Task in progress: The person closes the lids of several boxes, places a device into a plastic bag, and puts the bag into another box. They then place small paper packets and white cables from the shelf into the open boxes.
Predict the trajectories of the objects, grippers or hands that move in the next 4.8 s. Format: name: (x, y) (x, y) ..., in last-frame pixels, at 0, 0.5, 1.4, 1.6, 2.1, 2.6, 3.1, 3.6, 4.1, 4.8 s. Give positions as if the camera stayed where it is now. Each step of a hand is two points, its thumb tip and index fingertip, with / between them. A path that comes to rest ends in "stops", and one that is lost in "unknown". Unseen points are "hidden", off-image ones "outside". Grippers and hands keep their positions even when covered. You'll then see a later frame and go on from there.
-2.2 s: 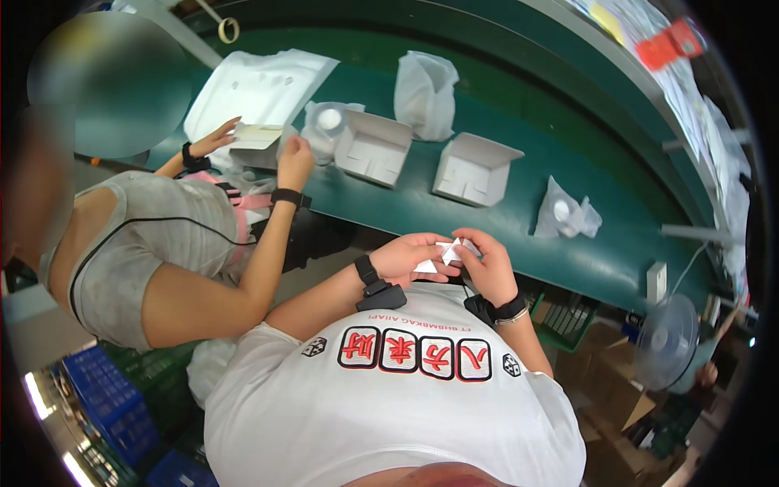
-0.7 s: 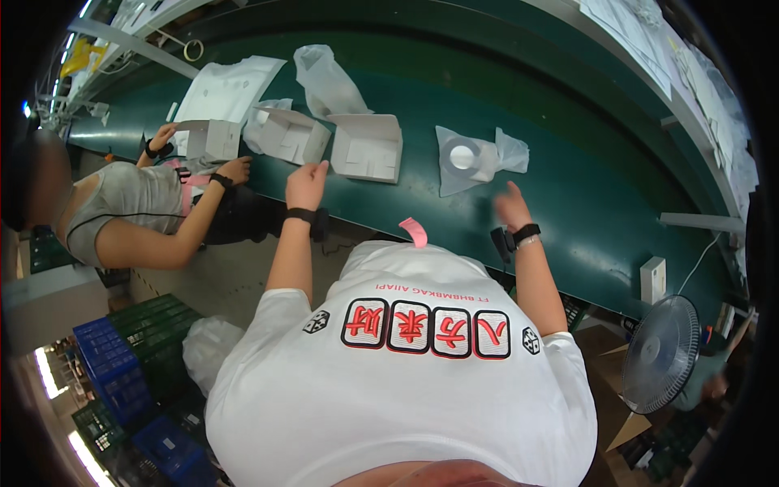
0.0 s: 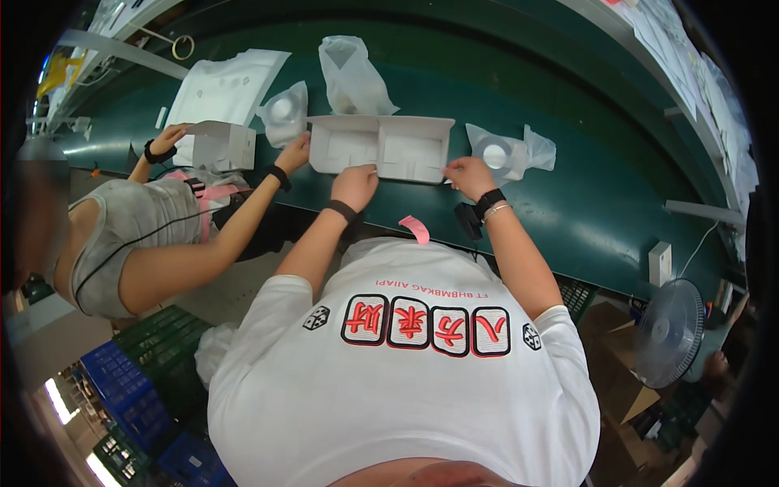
white open cardboard box: (414, 150) (462, 171) (483, 171) stops
white open cardboard box: (344, 145) (397, 183) (417, 189) stops
small white triangular paper packet: hidden hidden (559, 221) (557, 227) (489, 202) (433, 176) (462, 167) (467, 170) (477, 174) (470, 193)
left hand: (375, 176)/(373, 175) (424, 196)/(423, 196) (573, 204)/(577, 204) (574, 211)/(576, 207) (495, 187)/(500, 168) (432, 158)/(435, 150) (460, 150)/(463, 143) (465, 154)/(468, 146) (476, 159)/(480, 150) (473, 174)/(475, 162)
right hand: (444, 171)/(452, 175) (485, 202)/(483, 204) (633, 217)/(632, 208) (698, 120)/(695, 114) unknown

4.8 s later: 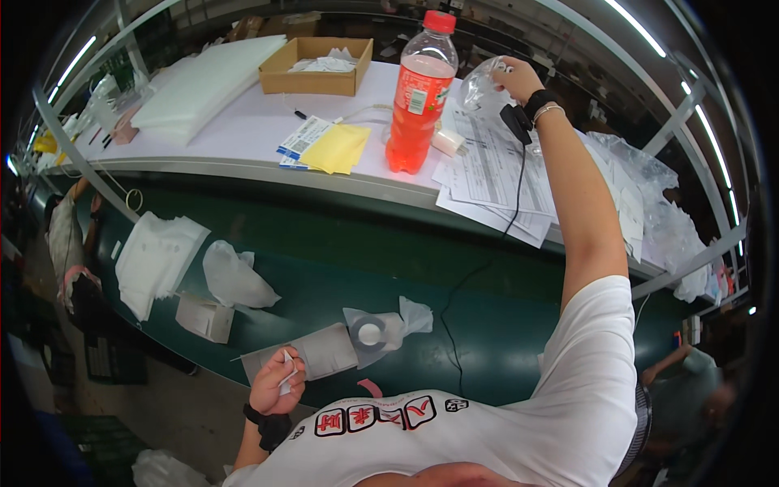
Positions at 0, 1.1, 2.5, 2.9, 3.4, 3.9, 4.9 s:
white open cardboard box: (326, 351) (326, 351) (326, 351) (326, 351) (326, 351) (330, 351) (293, 358)
white open cardboard box: (263, 363) (263, 363) (263, 363) (273, 364) (252, 346) stops
coiled white cable: hidden hidden (331, 385) (275, 391) (244, 347) (238, 344) (238, 344)
coiled white cable: hidden hidden (366, 398) (318, 407) (253, 327) (369, 337) (319, 345)
small white triangular paper packet: (286, 376) (290, 423) (256, 396) (253, 366) (239, 335) (211, 344) hidden
left hand: (289, 362)/(292, 353) (290, 405)/(291, 395) (257, 383)/(264, 387) (265, 371)/(261, 374) (243, 340)/(241, 338) (220, 345)/(221, 347) (238, 343)/(237, 336)
right hand: (484, 71)/(489, 72) (515, 59)/(522, 62) (350, 375)/(344, 382) (292, 383)/(289, 382) (221, 331)/(229, 312) (358, 343)/(363, 328) (288, 357)/(296, 356)

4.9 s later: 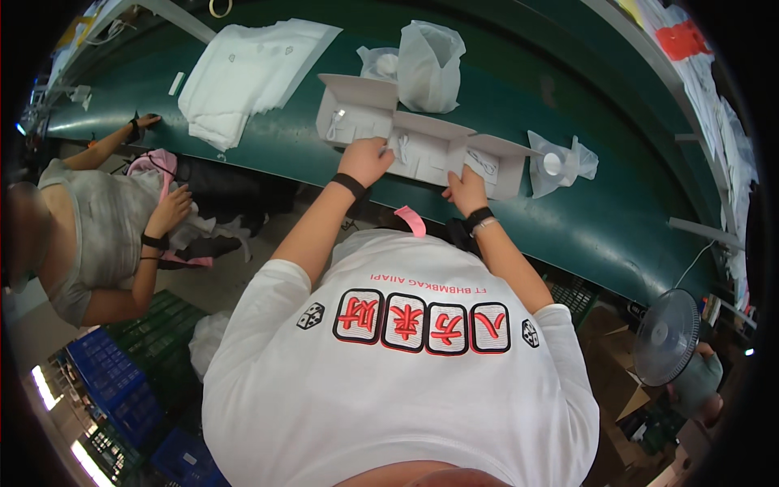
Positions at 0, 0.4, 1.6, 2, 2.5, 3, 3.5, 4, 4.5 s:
white open cardboard box: (493, 168) (511, 179) stops
white open cardboard box: (357, 112) (403, 106) (373, 129) stops
coiled white cable: (482, 164) hidden hidden hidden (498, 173) stops
small white triangular paper packet: hidden hidden (409, 166) (430, 177) (497, 193) (511, 191) hidden hidden hidden
small white triangular paper packet: hidden hidden (405, 170) (425, 181) (482, 195) (426, 180) (409, 175) stops
small white triangular paper packet: hidden hidden (389, 189) (406, 195) (447, 207) (414, 209) (393, 204) (391, 203) (382, 203)
left hand: (394, 153)/(386, 146) (437, 172)/(428, 166) (401, 151)/(424, 158) (423, 163)/(444, 167) (471, 180)/(481, 184) (424, 181)/(432, 179) (401, 175)/(406, 175) (409, 173)/(413, 173) (393, 172)/(401, 172)
right hand: (449, 175)/(453, 175) (478, 181)/(475, 181) (431, 190)/(425, 161) (452, 186)/(450, 174) (500, 194)/(500, 183) (513, 190)/(513, 186) (496, 174)/(497, 171) (432, 182)/(433, 171) (414, 176)/(412, 163)

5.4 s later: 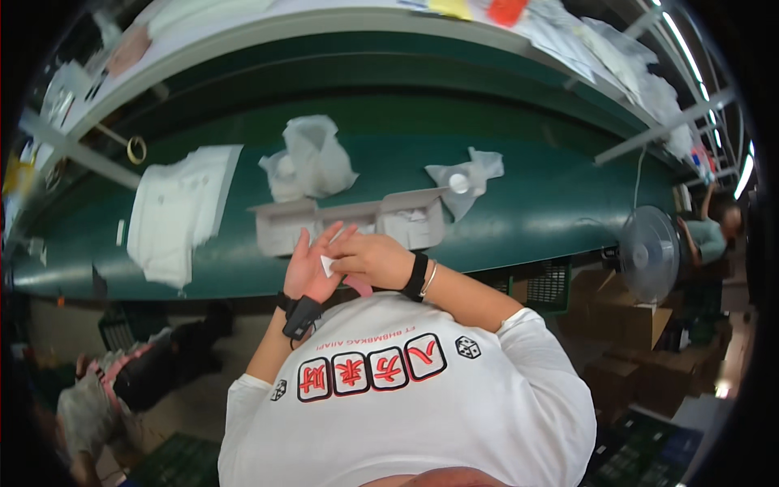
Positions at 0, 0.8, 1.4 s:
small white triangular paper packet: (327, 264) (332, 39) outside
left hand: (303, 228)/(344, 224) (337, 221)/(377, 224) (254, 315)/(263, 296)
right hand: (349, 279)/(338, 269) (390, 247)/(383, 242) outside

